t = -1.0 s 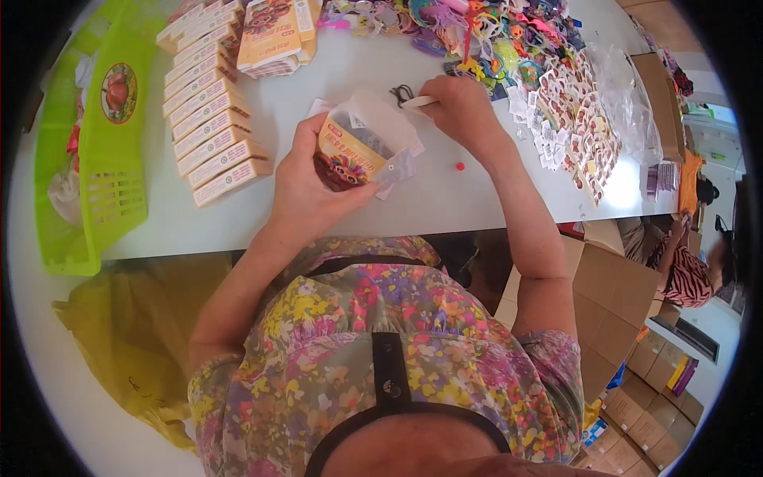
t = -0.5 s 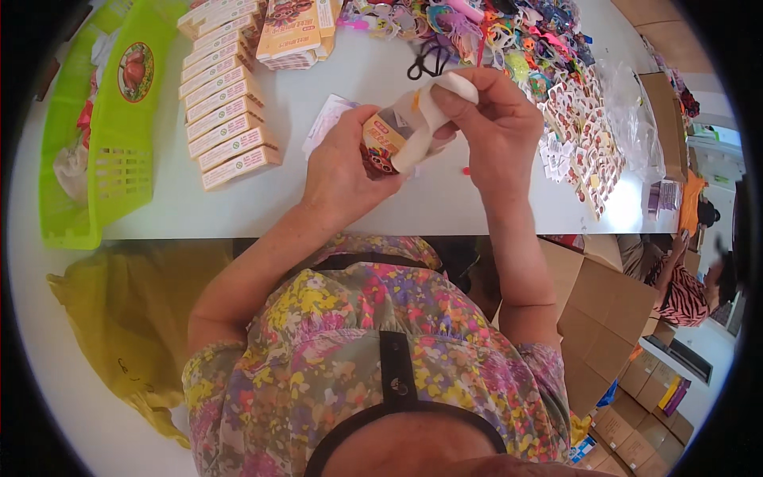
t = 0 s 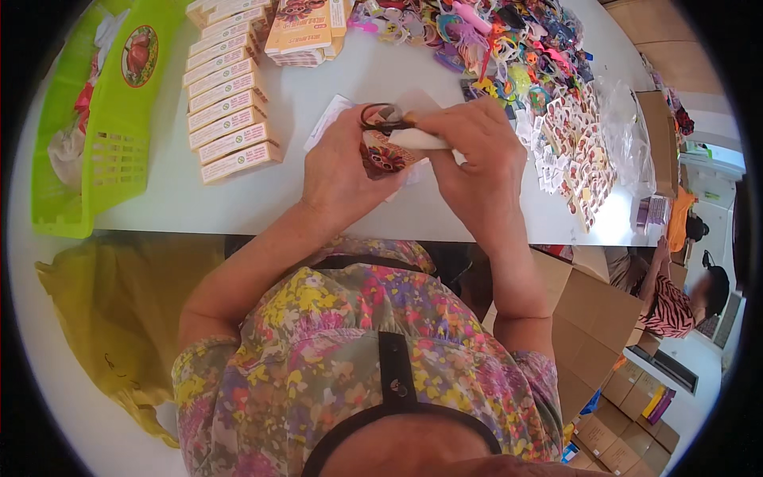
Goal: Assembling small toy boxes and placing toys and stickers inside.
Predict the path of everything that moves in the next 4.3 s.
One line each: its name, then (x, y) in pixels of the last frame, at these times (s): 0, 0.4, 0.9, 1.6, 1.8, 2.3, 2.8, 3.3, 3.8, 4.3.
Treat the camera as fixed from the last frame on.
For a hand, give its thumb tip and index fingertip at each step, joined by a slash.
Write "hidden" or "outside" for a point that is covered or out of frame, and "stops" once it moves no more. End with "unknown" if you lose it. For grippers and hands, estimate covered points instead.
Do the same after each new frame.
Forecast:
yellow cartoon-printed toy box: (387, 149) (384, 146) (387, 145) (385, 148) (385, 148) (395, 153) (402, 198) (392, 197) (395, 196) (376, 221)
white-backed sticker: (417, 140) (415, 122) (410, 125) hidden hidden hidden hidden hidden hidden hidden
left hand: (406, 169)/(375, 112) (394, 166)/(370, 113) (389, 168)/(375, 109) (390, 169)/(379, 114) (392, 168)/(381, 114) (412, 178)/(383, 129) (393, 208)/(390, 171) (387, 206)/(383, 170) (383, 210)/(364, 153) (373, 196)/(371, 178)
right hand: (439, 134)/(428, 120) (426, 137)/(420, 122) (423, 134)/(416, 114) (418, 141)/(436, 93) (396, 149)/(412, 92) (433, 144)/(442, 117) (418, 155)/(416, 138) (425, 177)/(420, 167) (423, 185)/(434, 157) (409, 198)/(406, 189)

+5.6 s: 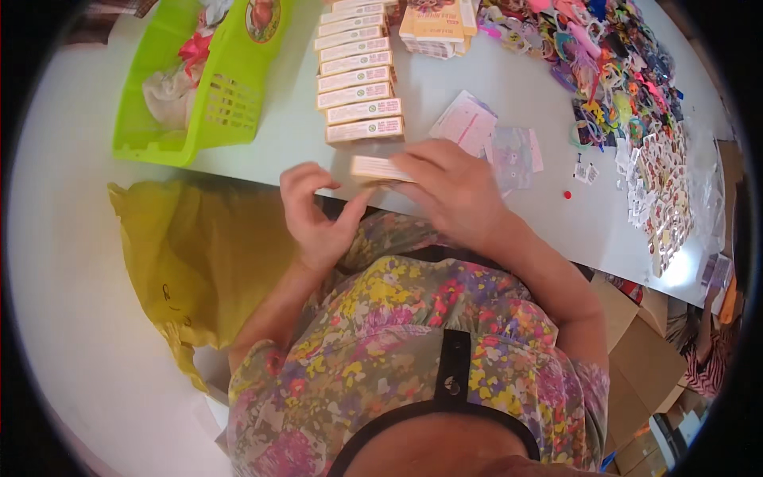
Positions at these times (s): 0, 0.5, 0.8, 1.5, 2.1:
yellow cartoon-printed toy box: (384, 171) (355, 151) stops
flat yellow printed carton: (436, 17) (436, 17) (436, 17) (461, 56) (520, 153)
left hand: (362, 189)/(332, 180) (370, 189)/(368, 175) (381, 196)/(381, 187) (414, 80)/(481, 92) (530, 169)/(523, 142)
right hand: (414, 190)/(406, 159) (510, 157)/(521, 122) (490, 109)/(500, 72) (512, 83)/(507, 68) (541, 153)/(535, 142)

